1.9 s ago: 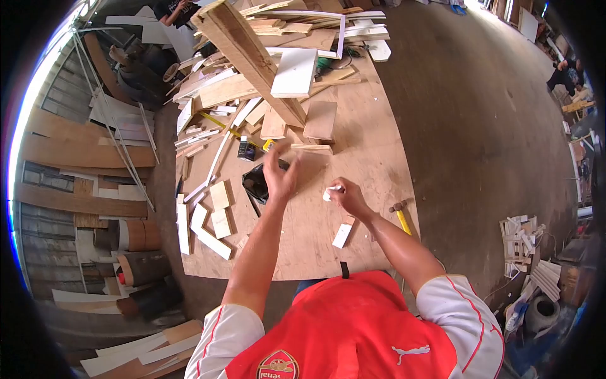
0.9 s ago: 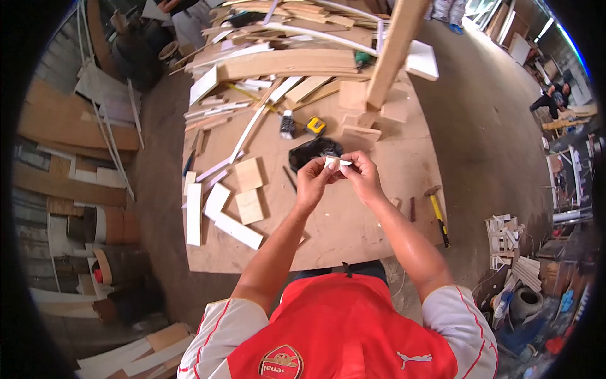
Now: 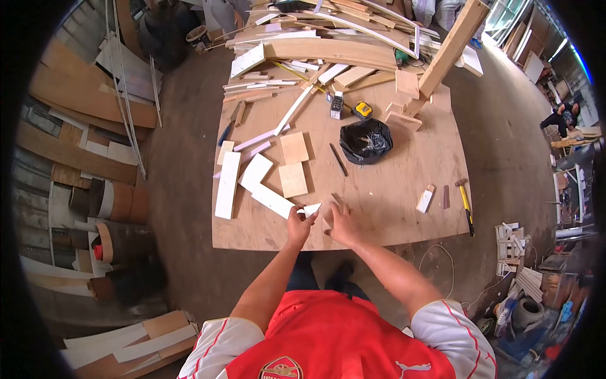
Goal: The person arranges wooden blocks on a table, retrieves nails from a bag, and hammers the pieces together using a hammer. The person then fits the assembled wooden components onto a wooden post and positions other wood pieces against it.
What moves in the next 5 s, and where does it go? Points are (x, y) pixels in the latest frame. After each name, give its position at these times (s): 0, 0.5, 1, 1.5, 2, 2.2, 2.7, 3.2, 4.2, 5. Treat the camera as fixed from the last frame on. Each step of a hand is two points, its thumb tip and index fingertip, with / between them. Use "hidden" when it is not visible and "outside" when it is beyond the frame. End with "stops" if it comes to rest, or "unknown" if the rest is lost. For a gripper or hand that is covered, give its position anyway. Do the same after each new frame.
small white triangular wood piece: (311, 209) (296, 162) (288, 111) (280, 112) (240, 111) (233, 113) (211, 152) (200, 146) (336, 209) (345, 219)
thick pinkish plywood block: (330, 215) (316, 171) stops
small pale rectangular block with one white face: (225, 153) (225, 153) (225, 153) (225, 153) (225, 153) (225, 153) (225, 153) (220, 150) (360, 218) (360, 215)
left hand: (316, 212)/(304, 207) (301, 165)/(290, 159) (292, 111)/(284, 111) (283, 113)/(276, 116) (245, 112)/(234, 113) (236, 112)/(229, 115) (211, 151)/(212, 158) (196, 148)/(204, 149) (337, 211)/(331, 210) (341, 216)/(340, 223)
right hand: (327, 231)/(332, 202) (317, 184)/(323, 169) (305, 120)/(311, 109) (289, 113)/(301, 108) (261, 107)/(261, 99) (270, 118)/(271, 111) (236, 154)/(240, 143) (224, 150)/(223, 145) (362, 232)/(369, 212) (366, 227)/(373, 209)

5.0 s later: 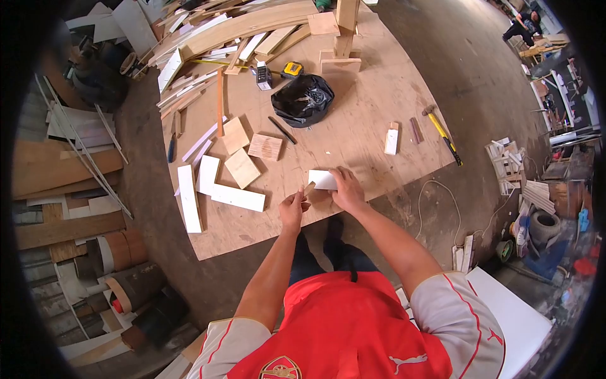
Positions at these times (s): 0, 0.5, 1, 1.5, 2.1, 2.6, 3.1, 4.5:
small white triangular wood piece: (307, 189) (306, 189) (312, 192) (349, 176) (354, 176) (348, 174) (336, 176) (316, 172)
left hand: (300, 189)/(304, 195) (296, 185)/(306, 198) (305, 186)/(313, 199) (330, 185)/(330, 164) (320, 164)/(317, 169) (314, 172)/(311, 171) (313, 182)/(305, 172) (312, 177)/(309, 172)
right hand: (332, 190)/(332, 170) (338, 193)/(340, 172) (328, 198)/(329, 178) (352, 177)/(347, 176) (361, 179)/(354, 170) (345, 177)/(348, 169) (330, 176)/(333, 174) (319, 176)/(319, 164)

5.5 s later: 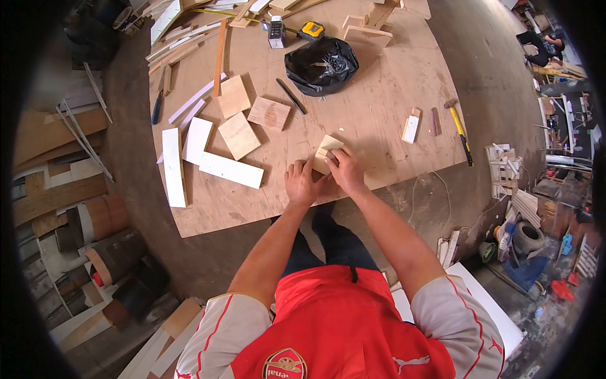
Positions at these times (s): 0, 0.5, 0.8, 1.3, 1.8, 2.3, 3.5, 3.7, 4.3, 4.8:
small white triangular wood piece: (325, 153) (321, 152) (320, 152) (320, 152) (287, 144) (264, 113) (271, 121) (278, 124) (334, 136) (365, 154)
thick pinkish plywood block: (269, 113) (269, 113) (269, 113) (269, 113) (269, 113) (269, 113) (258, 131) (263, 128) (314, 139) (320, 150)
small pale rectangular block with one white face: (327, 153) (323, 152) (322, 152) (323, 149) (288, 142) (216, 125) stops
left hand: (326, 178)/(312, 157) (323, 174)/(309, 155) (320, 173)/(310, 154) (322, 172)/(310, 153) (286, 158)/(276, 146) (211, 135)/(205, 131) (230, 143)/(222, 140) (244, 142)/(233, 135) (311, 156)/(293, 128) (325, 170)/(315, 140)
right hand: (327, 161)/(332, 151) (330, 160)/(333, 149) (328, 158)/(331, 150) (328, 157)/(331, 149) (295, 152)/(299, 145) (271, 122)/(276, 116) (268, 131)/(274, 133) (274, 132)/(280, 136) (338, 145)/(345, 143) (363, 164)/(366, 159)

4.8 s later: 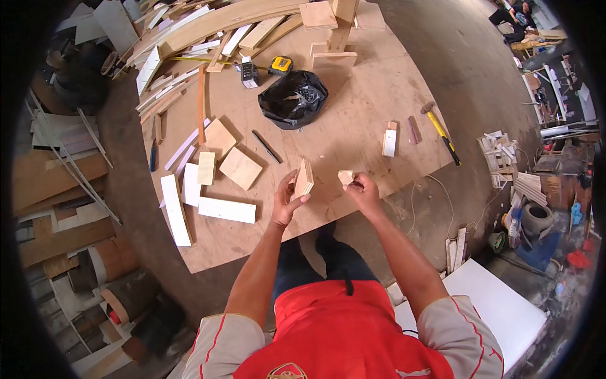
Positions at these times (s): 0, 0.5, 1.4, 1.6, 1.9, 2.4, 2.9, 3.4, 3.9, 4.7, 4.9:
small white triangular wood piece: (346, 177) (309, 180) (294, 186) stops
left hand: (308, 198)/(297, 171) (311, 194)/(301, 182) (297, 200)/(286, 187) (292, 195)/(284, 181) (292, 193)/(287, 180) (291, 194)/(286, 183) (292, 191)/(290, 182) (292, 192)/(291, 179) (275, 161)/(271, 144) (297, 113)/(289, 101) (297, 111)/(289, 101)
right hand: (345, 186)/(347, 181) (315, 189)/(316, 183) (303, 190)/(303, 182) (303, 189)/(303, 181) (304, 189)/(303, 182) (303, 189)/(303, 180) (304, 189)/(303, 180) (304, 190)/(303, 181) (310, 154)/(312, 144) (299, 88)/(301, 87) (296, 89)/(300, 90)

